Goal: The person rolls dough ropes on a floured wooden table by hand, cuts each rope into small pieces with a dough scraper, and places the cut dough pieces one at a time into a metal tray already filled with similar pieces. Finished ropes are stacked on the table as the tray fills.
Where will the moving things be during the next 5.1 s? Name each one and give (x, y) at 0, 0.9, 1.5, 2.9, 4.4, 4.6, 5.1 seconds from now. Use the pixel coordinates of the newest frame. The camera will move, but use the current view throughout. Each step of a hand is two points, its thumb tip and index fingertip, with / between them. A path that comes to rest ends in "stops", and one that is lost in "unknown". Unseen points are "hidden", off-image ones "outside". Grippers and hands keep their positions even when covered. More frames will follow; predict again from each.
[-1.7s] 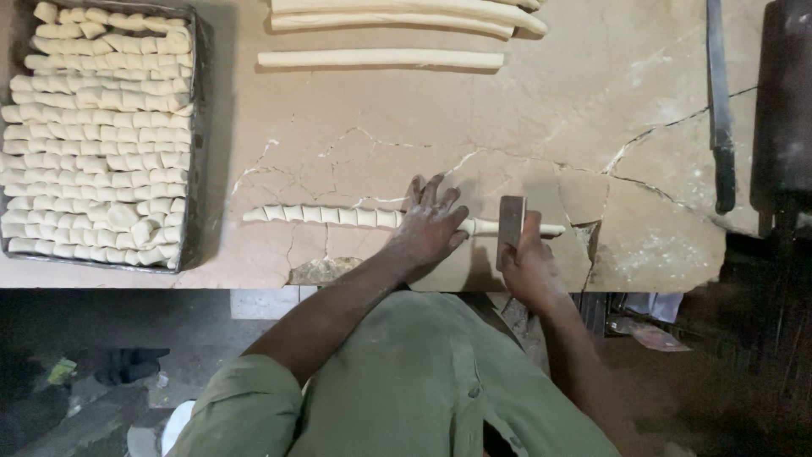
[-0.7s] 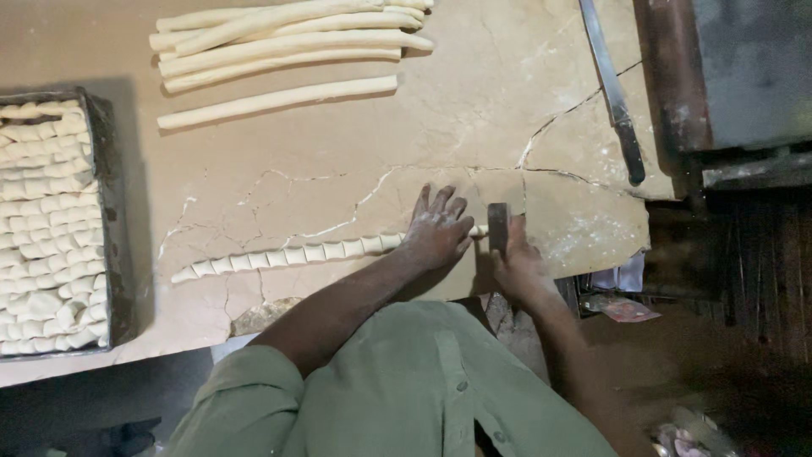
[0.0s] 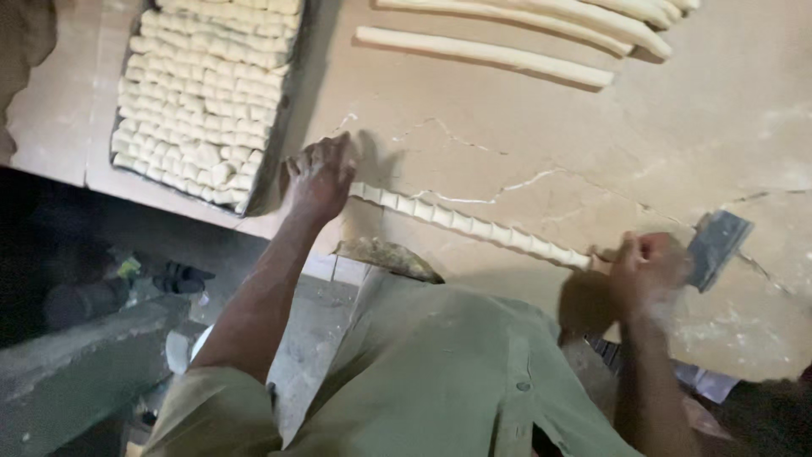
segmented dough rope: (469, 226) (299, 51) (247, 46) (397, 139) hidden hidden hidden
dough rope: (485, 53) (485, 53) (485, 53) (485, 53) (463, 149) (468, 178) (467, 204)
left hand: (362, 169)/(353, 136) (277, 64)/(283, 41) (227, 48)/(228, 10) (377, 158)/(384, 130) (583, 140)/(592, 94) (551, 190)/(572, 153) (517, 256)/(548, 211)
right hand: (620, 238)/(634, 248) (323, 81)/(323, 50) (275, 89)/(285, 47) (404, 149)/(400, 133) (626, 270)/(678, 255) (634, 262)/(683, 244) (587, 302)/(612, 298)

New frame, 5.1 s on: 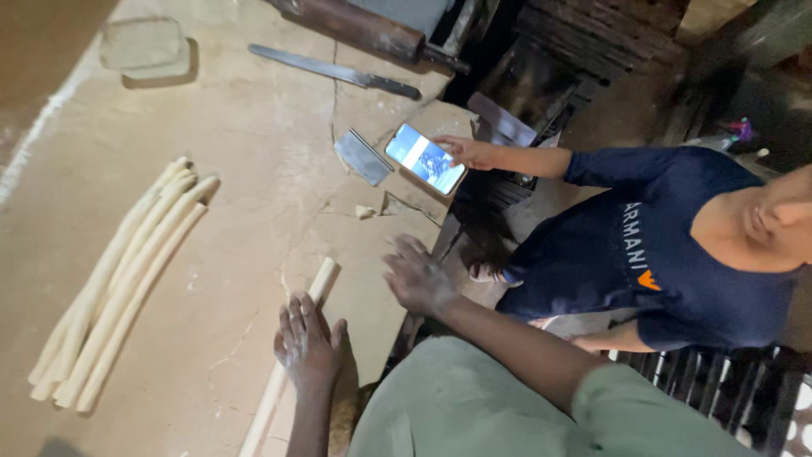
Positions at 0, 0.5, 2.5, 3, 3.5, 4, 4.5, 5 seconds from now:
dough rope: (282, 368) (280, 361) (266, 372) (254, 376) (242, 381) (240, 349) (292, 378) (234, 337)
left hand: (343, 323)/(304, 295) (342, 324)/(298, 291) (322, 312)/(281, 312) unknown
right hand: (386, 274)/(384, 254) (438, 210)/(435, 199) unknown

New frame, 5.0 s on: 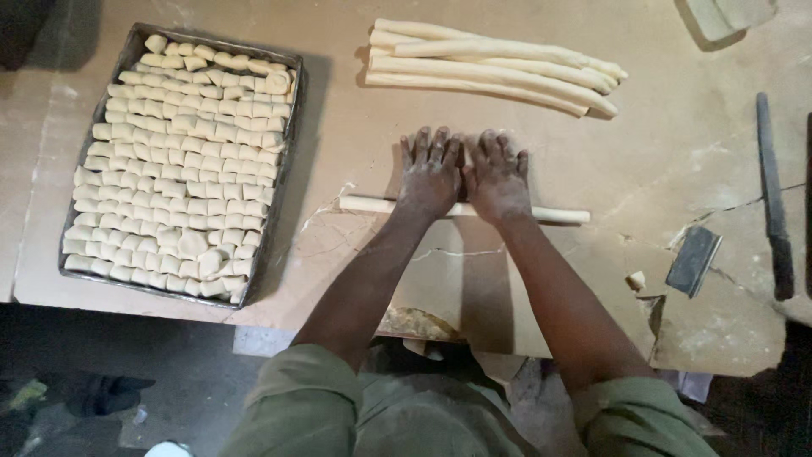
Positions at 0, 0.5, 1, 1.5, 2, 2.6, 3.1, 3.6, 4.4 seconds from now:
metal dough scraper: (693, 260) (693, 260) (693, 260) (693, 260) (693, 260) (533, 267) (355, 251) (395, 257) (466, 274)
dough rope: (464, 211) (458, 273) (472, 287) (467, 211) (466, 294) (458, 273) stops
left hand: (462, 172)/(459, 131) (417, 279)/(422, 235) (373, 305)/(382, 265) (371, 169)/(362, 129) (391, 327)/(376, 285) (339, 259)/(339, 248) (332, 263)/(334, 247) (362, 272)/(364, 247) (419, 282)/(423, 254)
right hand: (466, 168)/(474, 130) (488, 271)/(501, 241) (538, 315)/(557, 283) (560, 190)/(590, 161) (576, 320)/(605, 285) (510, 281)/(531, 258) (363, 277)/(372, 244) (399, 283)/(411, 248) (455, 294)/(468, 261)

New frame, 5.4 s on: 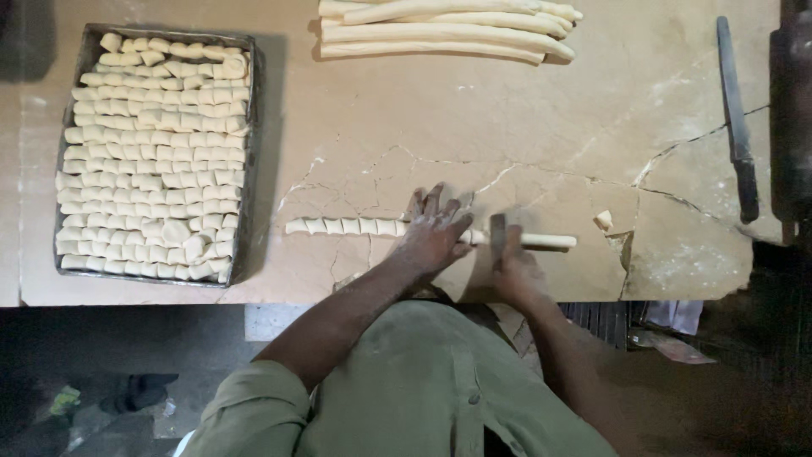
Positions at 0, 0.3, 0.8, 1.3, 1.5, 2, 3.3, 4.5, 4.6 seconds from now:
metal dough scraper: (499, 239) (512, 238) (550, 240) (621, 245) (583, 239) (645, 189) hidden (653, 191) (653, 191)
dough rope: (431, 232) (428, 232) (424, 232) (422, 232) (421, 233) (433, 234) (183, 78) (427, 215) (380, 184)
left hand: (466, 249)/(467, 224) (488, 249)/(490, 222) (518, 251)/(517, 231) (553, 256)/(552, 228) (560, 252)/(557, 232) (409, 223)/(392, 189) (170, 107)/(160, 68) (422, 224)/(421, 200) (377, 196)/(371, 168)
right hand: (499, 256)/(511, 233) (517, 255)/(530, 233) (546, 259)/(561, 236) (597, 267)/(619, 238) (572, 261)/(590, 236) (623, 209)/(644, 225) (235, 115)/(228, 75) (439, 223)/(430, 211) (393, 188)/(382, 177)

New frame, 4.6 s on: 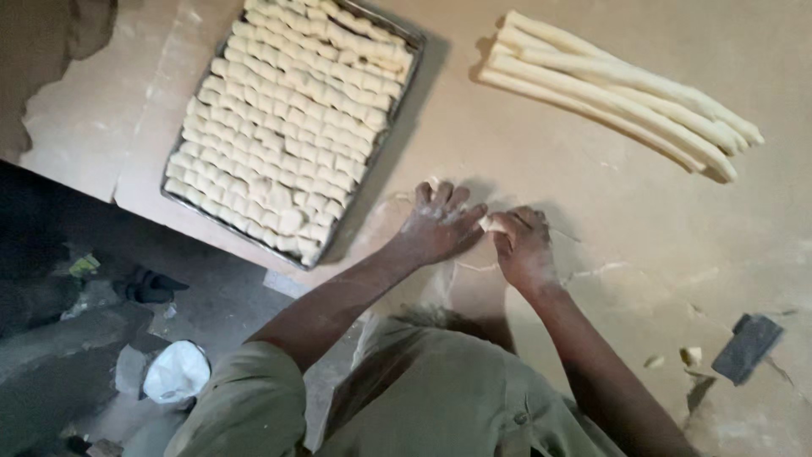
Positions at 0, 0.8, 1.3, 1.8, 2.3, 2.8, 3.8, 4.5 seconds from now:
dough rope: (641, 80) (617, 153) (543, 193) (518, 239) (506, 295) (521, 245) (509, 310) (516, 283)
left hand: (476, 231)/(483, 203) (551, 148)/(579, 86) (574, 237)/(594, 195) (589, 264)/(618, 224) (502, 351)/(525, 312) (525, 230)/(537, 186) (442, 314)/(461, 279) (439, 267)/(446, 228)
right hand: (495, 230)/(491, 217) (597, 203)/(632, 180) (683, 325)/(717, 311) (592, 250)/(612, 225) (538, 342)/(572, 316) (591, 238)/(613, 207) (529, 350)/(558, 324) (569, 321)/(599, 287)

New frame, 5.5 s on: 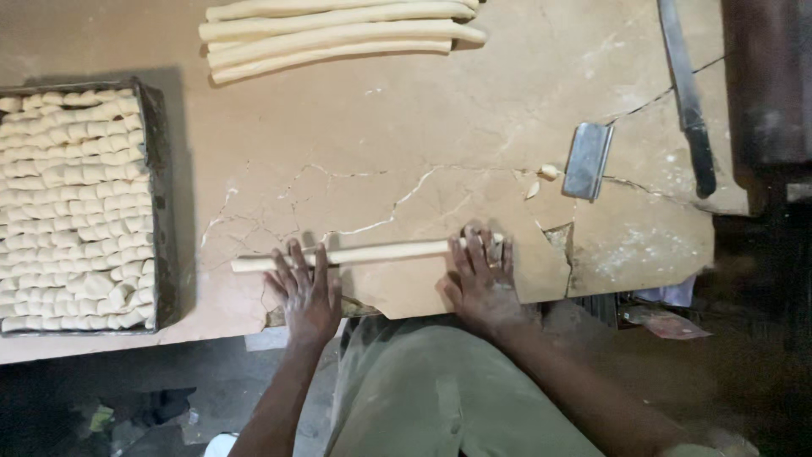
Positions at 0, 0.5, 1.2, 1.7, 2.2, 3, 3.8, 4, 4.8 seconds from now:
metal dough scraper: (587, 161) (599, 136) (267, 255) (302, 250) (336, 248) (404, 247) (471, 242) (477, 239) (512, 266)
dough rope: (370, 253) (374, 245) (358, 253) (352, 253) (365, 250) (368, 250) (359, 250) stops
small dough scrap: (533, 189) (533, 189) (533, 189) (533, 189) (533, 189) (533, 189) (533, 189) (533, 189) (548, 214)
left hand: (339, 278)/(319, 240) (341, 258)/(339, 235) (270, 265)/(268, 247) (294, 268)/(290, 245) (329, 264)/(327, 236) (382, 260)/(382, 234) (435, 256)/(434, 226) (446, 257)/(445, 232) (532, 222)/(530, 203)
right hand: (441, 280)/(451, 233) (593, 144)/(611, 130) (293, 276)/(294, 243) (323, 263)/(329, 234) (355, 258)/(364, 234) (414, 263)/(422, 233) (463, 258)/(475, 230) (474, 257)/(490, 232) (549, 218)/(554, 206)

